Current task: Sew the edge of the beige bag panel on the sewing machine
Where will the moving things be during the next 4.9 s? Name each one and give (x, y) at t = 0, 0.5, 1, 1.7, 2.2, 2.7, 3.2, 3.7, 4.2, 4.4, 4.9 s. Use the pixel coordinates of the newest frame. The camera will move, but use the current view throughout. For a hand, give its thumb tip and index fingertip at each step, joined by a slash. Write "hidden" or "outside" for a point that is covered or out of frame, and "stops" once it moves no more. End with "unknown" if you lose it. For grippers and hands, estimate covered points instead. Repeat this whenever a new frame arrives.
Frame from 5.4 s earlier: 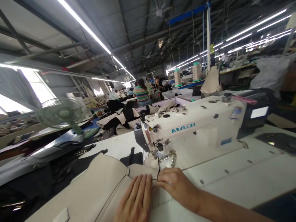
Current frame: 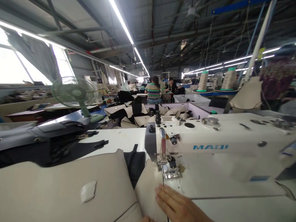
beige bag panel: (88, 194) (80, 198) (89, 183) (98, 179) (101, 172) (103, 165) (106, 161) (107, 159) (100, 166) (98, 163) (97, 163)
right hand: (163, 206)/(154, 198) (162, 199)/(153, 193) (166, 199)/(157, 192) (164, 198)/(165, 203) (164, 196)/(166, 204) (162, 188)/(164, 195) (163, 186)/(160, 186) (162, 183)/(161, 190) (162, 188)/(161, 191) (163, 185)/(162, 189) (162, 178)/(158, 178)

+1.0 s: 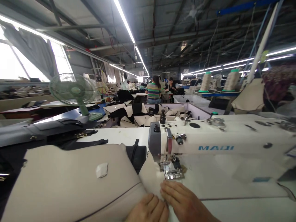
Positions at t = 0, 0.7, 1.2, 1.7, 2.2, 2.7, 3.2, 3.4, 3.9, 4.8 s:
beige bag panel: (90, 184) (99, 180) (102, 172) (104, 165) (107, 161) (108, 159) (101, 166) (99, 163) (98, 163) (96, 164)
left hand: (163, 205)/(164, 209) (157, 209)/(162, 195) unknown
right hand: (170, 200)/(160, 193) (168, 199)/(169, 204) (167, 197)/(169, 205) (166, 188)/(167, 195) (165, 187)/(162, 187) (165, 184)/(163, 191) (164, 188)/(164, 191) (165, 186)/(164, 189) (165, 179)/(160, 179) (167, 182)/(165, 183)

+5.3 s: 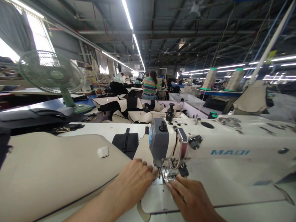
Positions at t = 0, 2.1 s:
beige bag panel: (72, 173) outside
left hand: (145, 178)/(153, 179) outside
right hand: (173, 185)/(169, 188) (100, 186)/(106, 186)

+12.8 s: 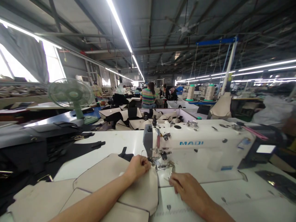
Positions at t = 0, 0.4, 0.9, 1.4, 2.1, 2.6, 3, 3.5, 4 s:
beige bag panel: (106, 188) (108, 186) (106, 192) (105, 197) (112, 190) stops
left hand: (144, 167)/(148, 170) (156, 167)/(153, 171) (161, 164)/(157, 167) (162, 166)/(161, 171) (145, 166)/(149, 169) (146, 166)/(149, 169) (146, 166)/(149, 170) (148, 165)/(151, 167) (151, 165)/(152, 164)
right hand: (171, 179)/(176, 191) (171, 182)/(170, 188) (166, 167)/(153, 157) (167, 171)/(155, 164) (247, 123)/(256, 129) (232, 136)/(238, 131) (173, 167)/(171, 172) (156, 166)/(158, 164) (158, 163)/(157, 164)

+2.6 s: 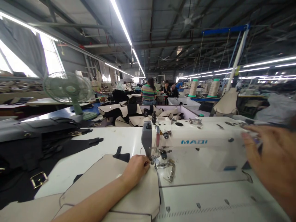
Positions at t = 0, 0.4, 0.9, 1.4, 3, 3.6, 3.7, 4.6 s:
left hand: (144, 164)/(148, 167) (144, 164)/(148, 168) (147, 163)/(150, 166) (150, 163)/(151, 162) (157, 174)/(162, 178) (145, 163)/(150, 165) unknown
right hand: (242, 135)/(248, 129) (174, 166)/(171, 171) (155, 164)/(157, 162) (157, 161)/(156, 162) (160, 179)/(160, 184) (161, 160)/(163, 165) stops

